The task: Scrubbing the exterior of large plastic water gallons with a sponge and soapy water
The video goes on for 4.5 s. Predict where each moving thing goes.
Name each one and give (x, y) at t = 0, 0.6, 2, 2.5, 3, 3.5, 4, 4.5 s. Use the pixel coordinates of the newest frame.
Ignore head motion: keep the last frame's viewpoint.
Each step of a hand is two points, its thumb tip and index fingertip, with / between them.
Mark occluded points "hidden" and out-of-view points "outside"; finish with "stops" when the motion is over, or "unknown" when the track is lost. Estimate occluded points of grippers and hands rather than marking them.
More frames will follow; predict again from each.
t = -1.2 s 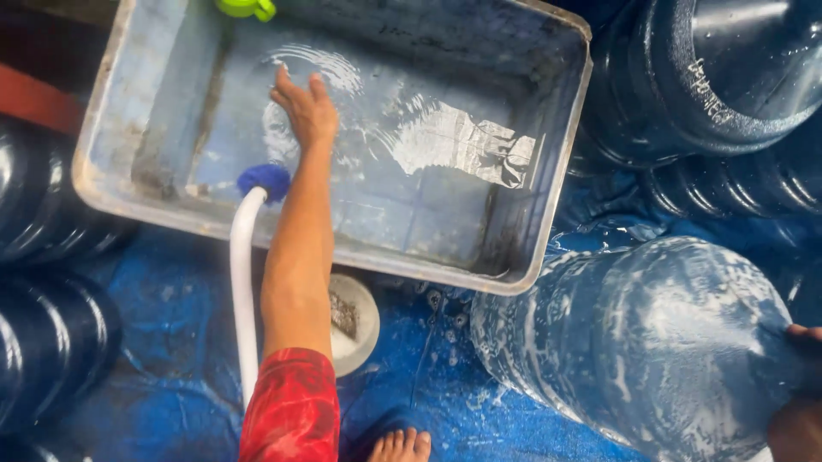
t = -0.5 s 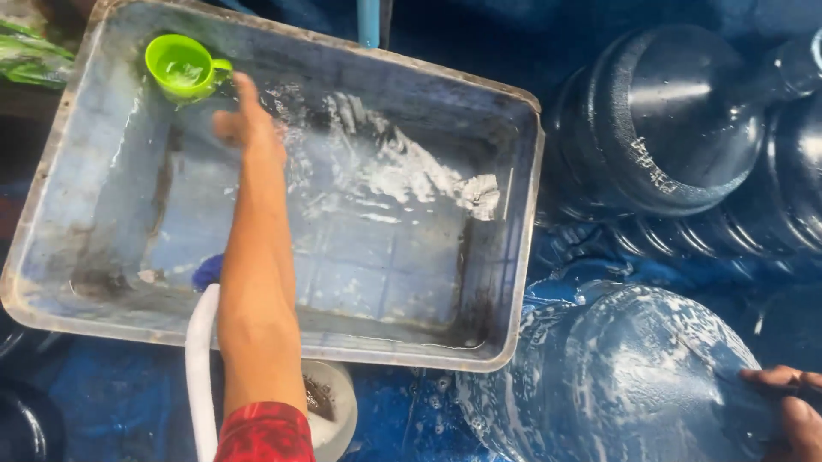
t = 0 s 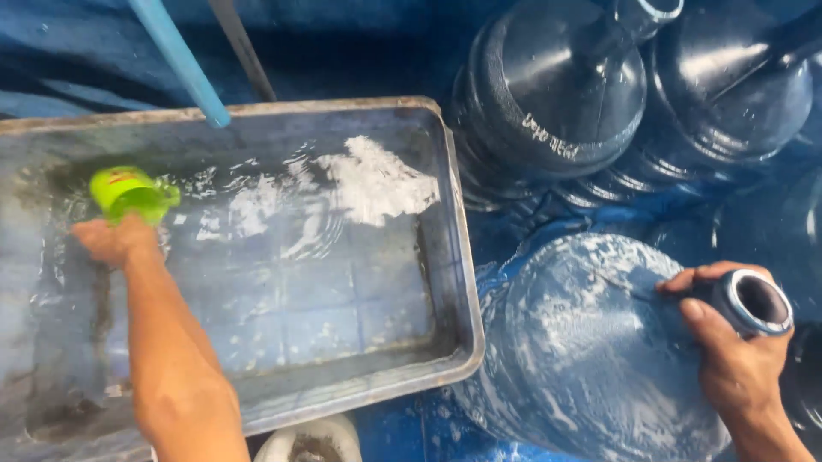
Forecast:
green plastic water scoop: (130, 195) (242, 216) hidden hidden (635, 229) (342, 280) (573, 209) outside
large blue plastic water gallon: (604, 344) (650, 344) (596, 340) (631, 351) (702, 391) (760, 380) (695, 401) (735, 441)
left hand: (129, 222)/(106, 215) (252, 224)/(258, 230) unknown
right hand: (683, 302)/(702, 278) (649, 261)/(672, 233) (658, 201)/(687, 183) (616, 256)/(643, 261) (716, 317)/(801, 290) outside (681, 333)/(708, 288) (718, 341)/(764, 310)

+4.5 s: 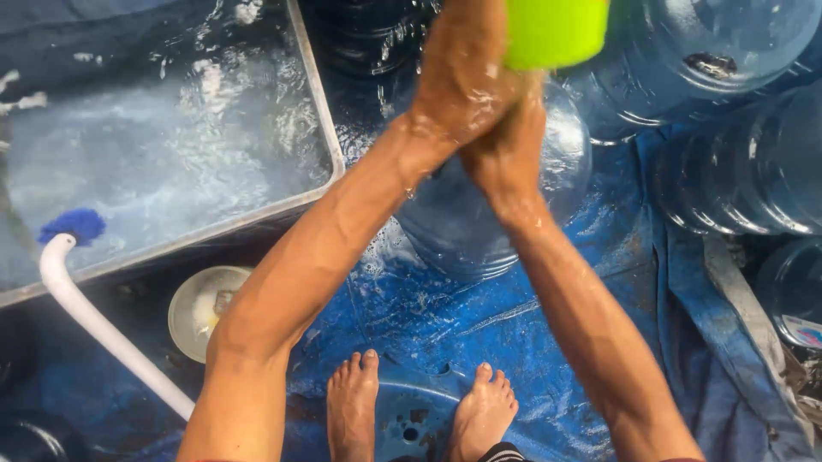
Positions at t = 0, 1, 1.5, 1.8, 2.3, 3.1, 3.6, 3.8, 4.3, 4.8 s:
green plastic water scoop: (555, 31) (252, 121) (462, 54) (540, 74) (191, 137) (136, 175) stops
large blue plastic water gallon: (488, 180) (554, 188) (476, 198) (470, 210) (576, 231) (568, 279) (573, 266) (575, 268) (568, 272) (550, 264)
yellow sponge: (230, 326) (230, 326) (230, 326) (230, 326) (230, 326) (239, 338) (245, 345) (262, 324) (246, 316) (376, 271)
left hand: (532, 54)/outside (247, 146)/(259, 118) (411, 19)/(402, 23) (429, 57)/(393, 53) (225, 172)/(178, 147) (257, 292)/(229, 298) (267, 313)/(247, 316) (262, 327)/(257, 319) (247, 308)/(242, 330) (366, 274)/(357, 250)
right hand: (455, 87)/(483, 44) (670, 77)/(663, 64) (458, 117)/(469, 81) (472, 108)/(504, 73) (778, 187)/(772, 182) (777, 298)/(776, 283) (782, 286)/(773, 278) (782, 291)/(773, 284) (774, 287)/(765, 279) (755, 279)/(751, 268)

